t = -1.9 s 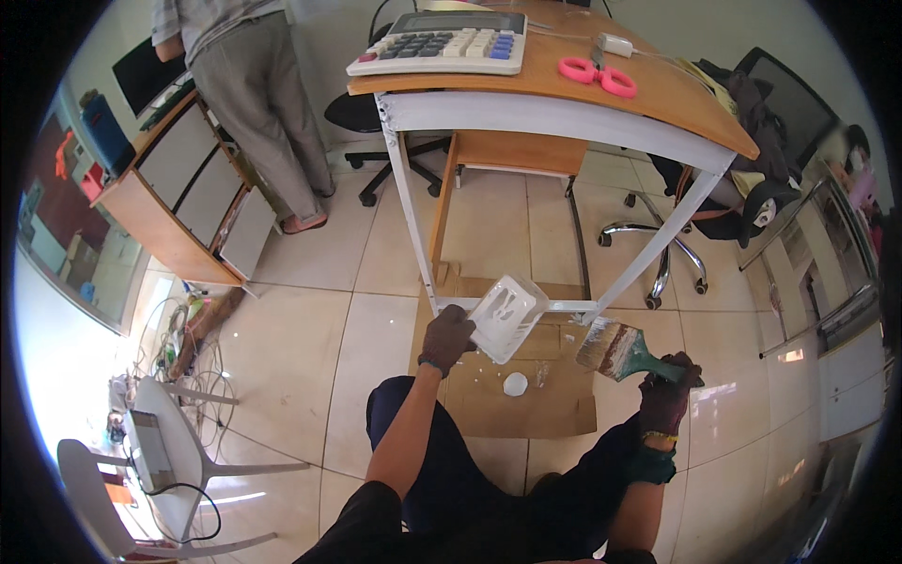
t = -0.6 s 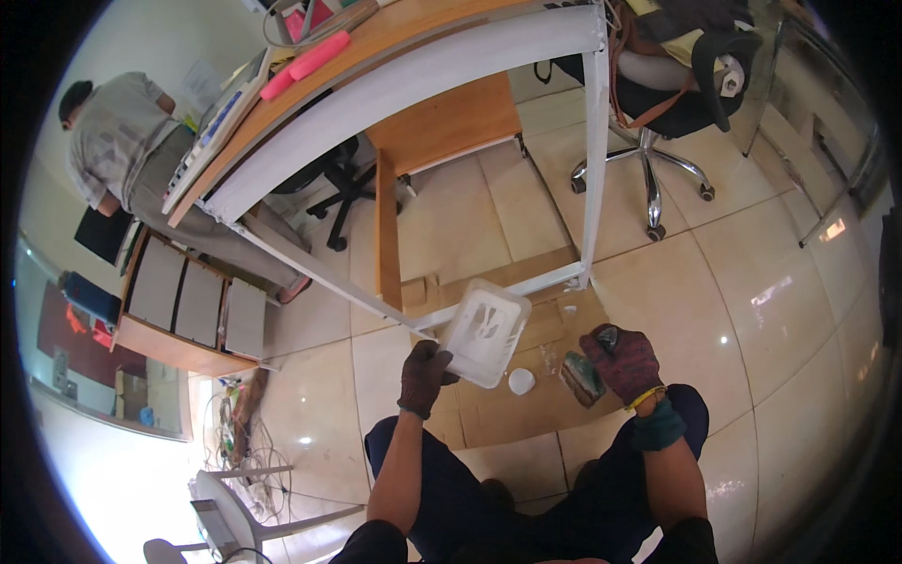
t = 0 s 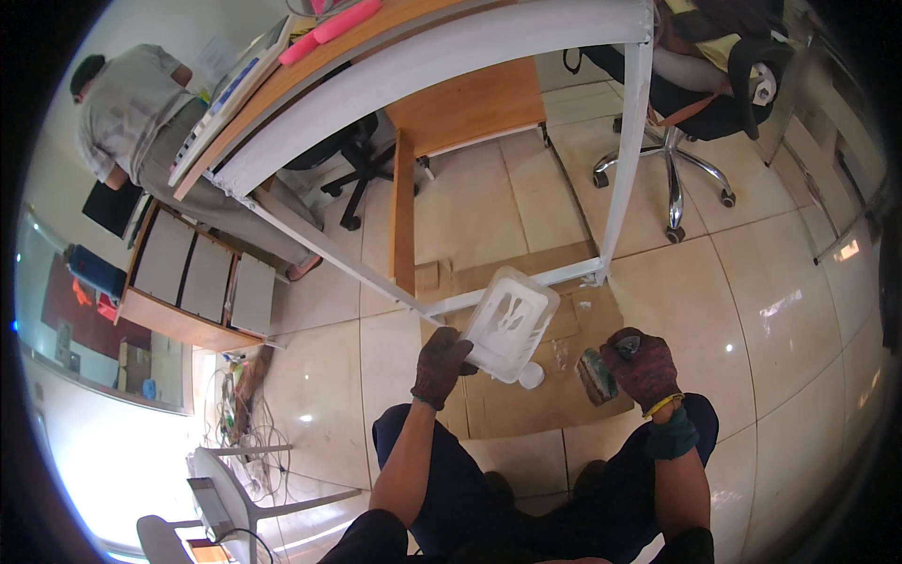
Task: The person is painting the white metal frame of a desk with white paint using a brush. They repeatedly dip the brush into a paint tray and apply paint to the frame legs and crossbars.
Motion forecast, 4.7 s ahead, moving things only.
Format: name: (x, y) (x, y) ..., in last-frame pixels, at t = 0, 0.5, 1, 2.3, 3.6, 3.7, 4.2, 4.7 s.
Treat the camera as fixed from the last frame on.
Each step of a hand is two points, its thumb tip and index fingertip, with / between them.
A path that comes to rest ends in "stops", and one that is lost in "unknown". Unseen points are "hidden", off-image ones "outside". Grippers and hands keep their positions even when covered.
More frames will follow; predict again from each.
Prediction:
clear plastic paint tray: (510, 324) (513, 324) (520, 324) (509, 305) (480, 297) (475, 293) (466, 283) (489, 285)
wide green-handled paintbrush: (603, 371) (649, 344) (559, 325) (598, 337) (581, 362) (584, 365) (623, 343) (622, 327)
left hand: (468, 344)/(464, 340) (474, 342)/(470, 339) (486, 341)/(480, 339) (471, 331)/(472, 327) (449, 324)/(449, 319) (445, 322)/(446, 317) (437, 319)/(436, 313) (459, 317)/(456, 312)
right hand: (605, 348)/(614, 346) (708, 309)/(700, 307) (588, 275)/(562, 266) (647, 325)/(635, 299) (631, 334)/(624, 341) (642, 336)/(632, 343) (671, 326)/(666, 327) (695, 321)/(683, 313)

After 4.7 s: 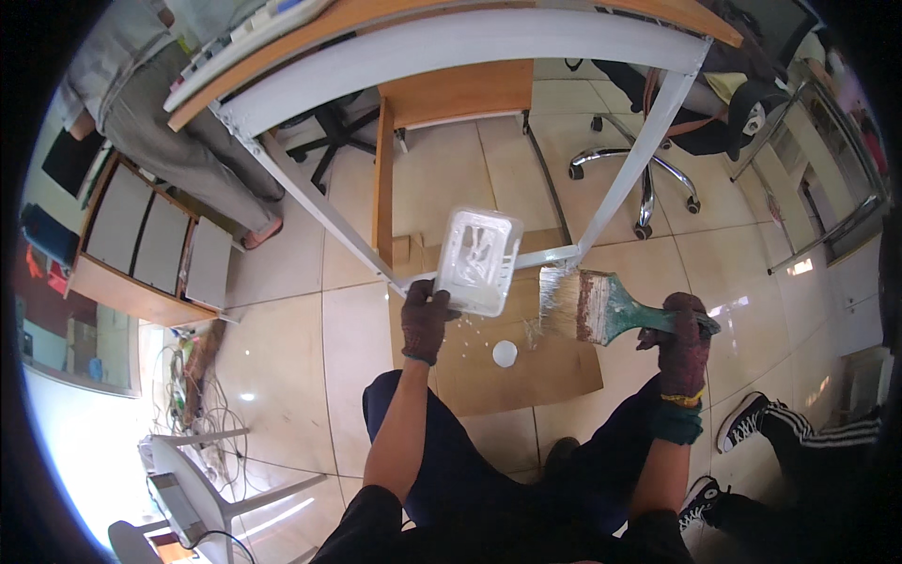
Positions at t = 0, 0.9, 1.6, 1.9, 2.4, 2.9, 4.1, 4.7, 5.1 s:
clear plastic paint tray: (478, 262) (534, 200) (591, 168) (607, 174) (600, 157) (606, 170) stops
wide green-handled paintbrush: (617, 310) (648, 263) (688, 199) (710, 173) (722, 145) (733, 147) (704, 143) (726, 127) (728, 125)
left hand: (446, 293)/(441, 287) (486, 236)/(475, 228) (544, 181)/(529, 173) (561, 185)/(548, 172) (554, 172)/(534, 163) (557, 184)/(541, 176) (551, 192)/(536, 182) stops
right hand: (685, 309)/(670, 302) (736, 274)/(717, 258) (767, 236)/(758, 211) (778, 213)/(769, 191) (784, 181)/(773, 165) (791, 188)/(781, 170) (781, 192)/(769, 170) (794, 179)/(785, 161) (800, 179)/(787, 160)

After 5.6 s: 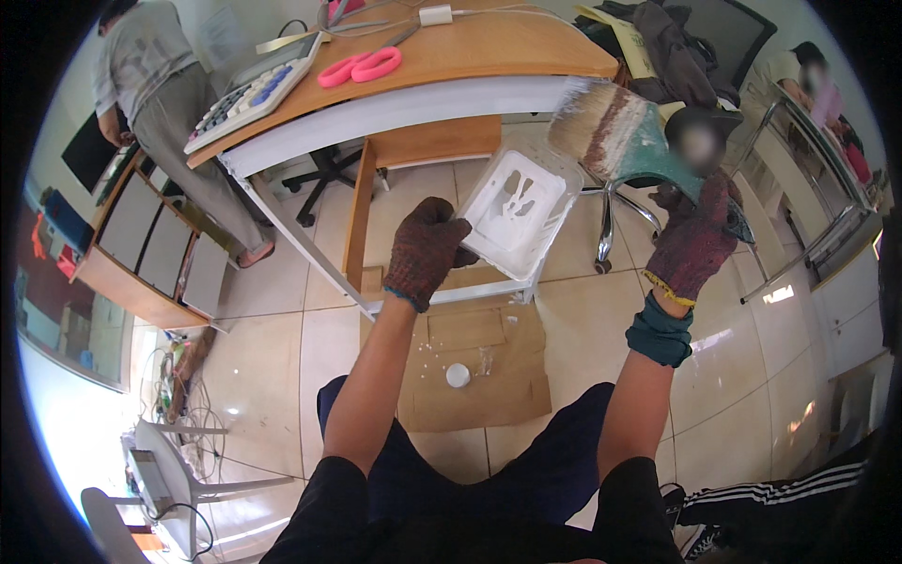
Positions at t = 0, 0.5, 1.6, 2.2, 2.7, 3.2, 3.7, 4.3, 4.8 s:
clear plastic paint tray: (519, 206) (518, 208) (516, 211) (492, 212) (476, 218) (462, 224) (458, 227) (464, 226) (453, 228)
wide green-handled paintbrush: (644, 148) (652, 150) (640, 151) (563, 167) (541, 167) (503, 172) (488, 170) (467, 165) (491, 159)
left hand: (466, 223)/(459, 217) (467, 223)/(460, 216) (462, 228)/(457, 222) (443, 229)/(439, 222) (433, 234)/(426, 227) (422, 238)/(417, 233) (416, 243)/(413, 237) (420, 243)/(417, 236) (412, 245)/(409, 240)
right hand: (714, 185)/(710, 172) (722, 183)/(716, 172) (716, 190)/(716, 177) (633, 204)/(642, 184) (612, 210)/(620, 190) (575, 221)/(588, 200) (566, 226)/(576, 200) (554, 202)/(564, 181) (585, 185)/(583, 171)

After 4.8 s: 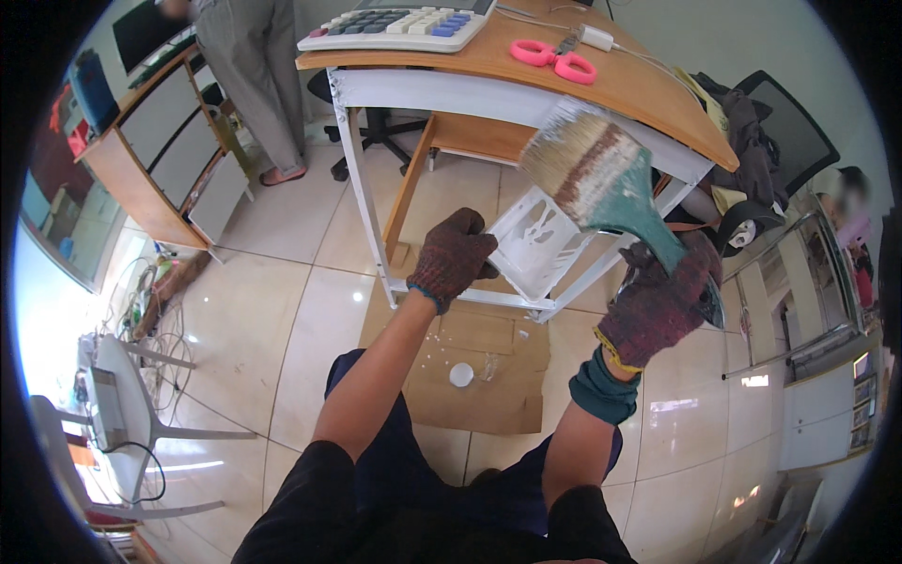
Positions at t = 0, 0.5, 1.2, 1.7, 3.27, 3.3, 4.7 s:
clear plastic paint tray: (537, 238) (536, 239) (524, 240) (461, 228) (500, 329) (501, 329) (607, 251)
wide green-handled paintbrush: (623, 197) (625, 190) (647, 227) (500, 230) (539, 365) (540, 365) (698, 250)
left hand: (493, 241)/(486, 234) (489, 242)/(484, 238) (478, 244)/(470, 239) (418, 241)/(414, 233) (455, 327)/(451, 320) (456, 327)/(452, 320) (572, 243)/(558, 229)
right hand: (700, 255)/(690, 239) (707, 242)/(698, 232) (697, 275)/(704, 267) (569, 280)/(585, 256) (596, 395)/(569, 380) (596, 396)/(569, 380) (719, 300)/(718, 284)

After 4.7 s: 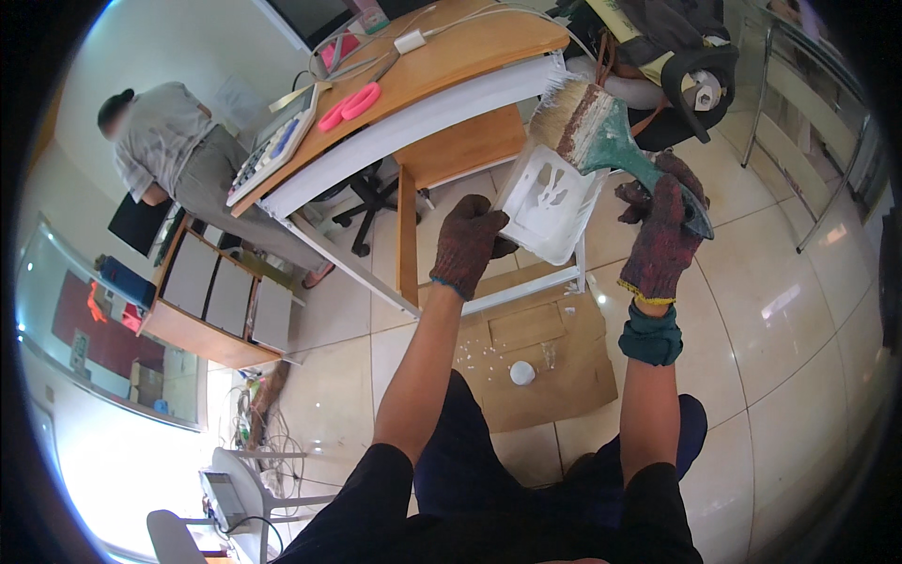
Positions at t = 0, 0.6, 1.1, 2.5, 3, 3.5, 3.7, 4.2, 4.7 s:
clear plastic paint tray: (550, 200) (554, 203) (551, 212) (548, 234) (542, 300) (534, 313) (528, 301) (515, 299) (513, 297)
wide green-handled paintbrush: (612, 142) (614, 154) (615, 155) (644, 213) (576, 326) (564, 330) (576, 328) (588, 336) (535, 349)
left hand: (504, 214)/(497, 208) (508, 216)/(501, 211) (506, 225)/(500, 217) (505, 246)/(500, 240) (506, 323)/(501, 316) (503, 332)/(500, 324) (493, 329)/(490, 321) (482, 320)/(481, 317) (484, 321)/(483, 321)
right hand: (667, 176)/(665, 159) (671, 180)/(665, 166) (665, 183)/(668, 166) (713, 244)/(702, 227) (604, 262)/(607, 283) (581, 263)/(592, 287) (603, 270)/(608, 290) (625, 284)/(624, 301) (560, 325)/(563, 318)

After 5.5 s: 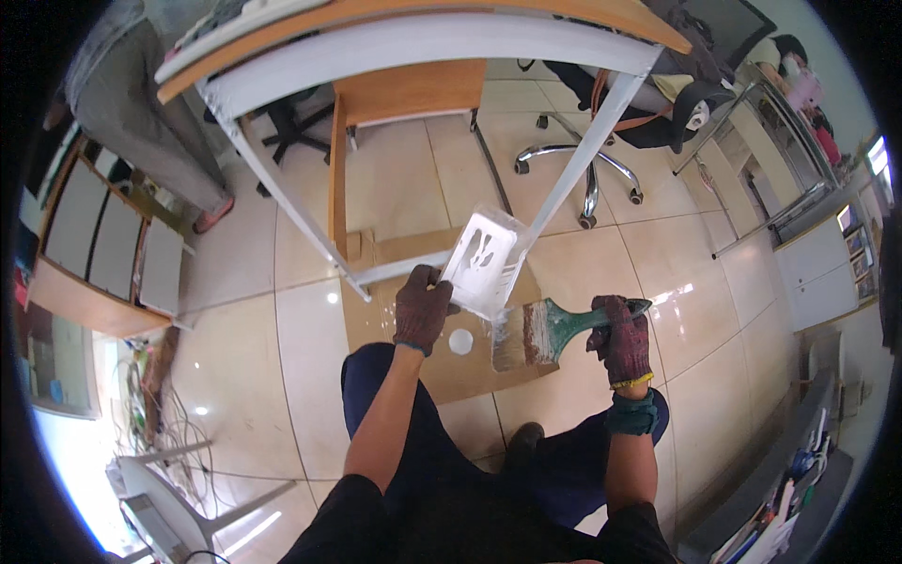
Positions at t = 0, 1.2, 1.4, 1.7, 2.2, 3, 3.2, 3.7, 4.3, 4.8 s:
clear plastic paint tray: (486, 261) (527, 269) (529, 271) (524, 275) (531, 266) (604, 235) (611, 214) (627, 182) (635, 180) (635, 185)
wide green-handled paintbrush: (558, 327) (594, 295) (593, 295) (590, 297) (595, 292) (690, 264) (693, 226) (696, 129) stops
left hand: (447, 285)/(442, 282) (492, 286)/(479, 280) (495, 289)/(484, 285) (490, 292)/(481, 289) (491, 284)/(481, 278) (566, 228)/(555, 223) (578, 202)/(563, 195) (597, 170)/(576, 166) (608, 174)/(586, 174) (604, 182)/(586, 183)
right hand: (612, 299)/(597, 305) (647, 302)/(633, 296) (647, 306)/(632, 298) (639, 306)/(625, 298) (646, 303)/(631, 293) (756, 296)/(730, 278) (755, 247)/(737, 233) (747, 150)/(731, 130) (736, 140)/(723, 121) (733, 151)/(723, 131)

